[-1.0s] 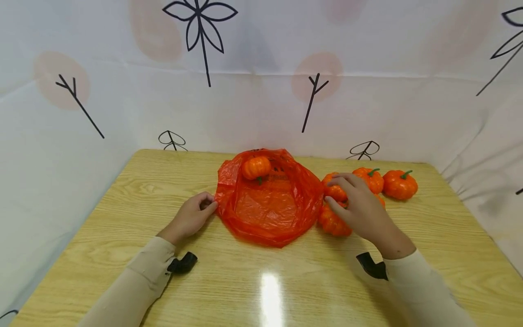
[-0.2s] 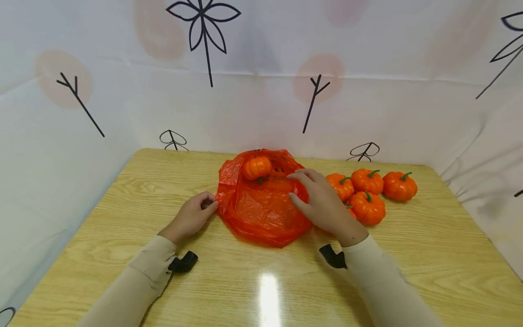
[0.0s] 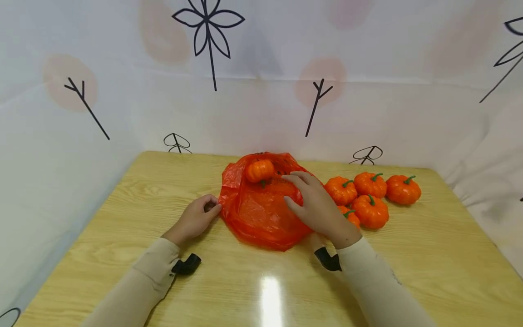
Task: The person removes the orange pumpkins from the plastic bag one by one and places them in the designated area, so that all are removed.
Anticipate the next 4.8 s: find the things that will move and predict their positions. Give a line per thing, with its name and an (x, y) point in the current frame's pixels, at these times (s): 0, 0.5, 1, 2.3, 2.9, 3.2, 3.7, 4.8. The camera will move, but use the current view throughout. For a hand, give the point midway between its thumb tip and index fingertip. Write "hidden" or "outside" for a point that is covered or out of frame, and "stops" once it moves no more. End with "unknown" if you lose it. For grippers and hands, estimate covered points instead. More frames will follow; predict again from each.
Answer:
small orange pumpkin with green stem: (260, 171) (260, 171) (260, 171) (260, 171) (257, 172) (257, 172) (263, 170) (283, 191)
right hand: (290, 188) (273, 187) (273, 180) (265, 176) (265, 174) (265, 174) (272, 172) (297, 195)

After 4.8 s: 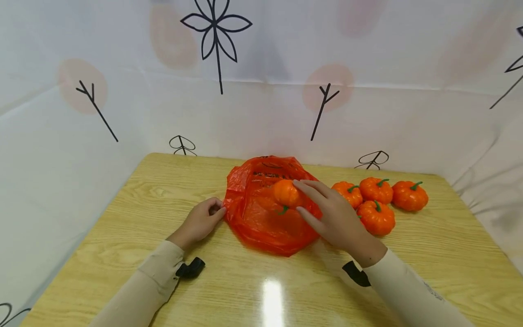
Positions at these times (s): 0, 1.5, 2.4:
small orange pumpkin with green stem: (288, 193) (344, 252) hidden
right hand: (302, 198) (357, 240) unknown

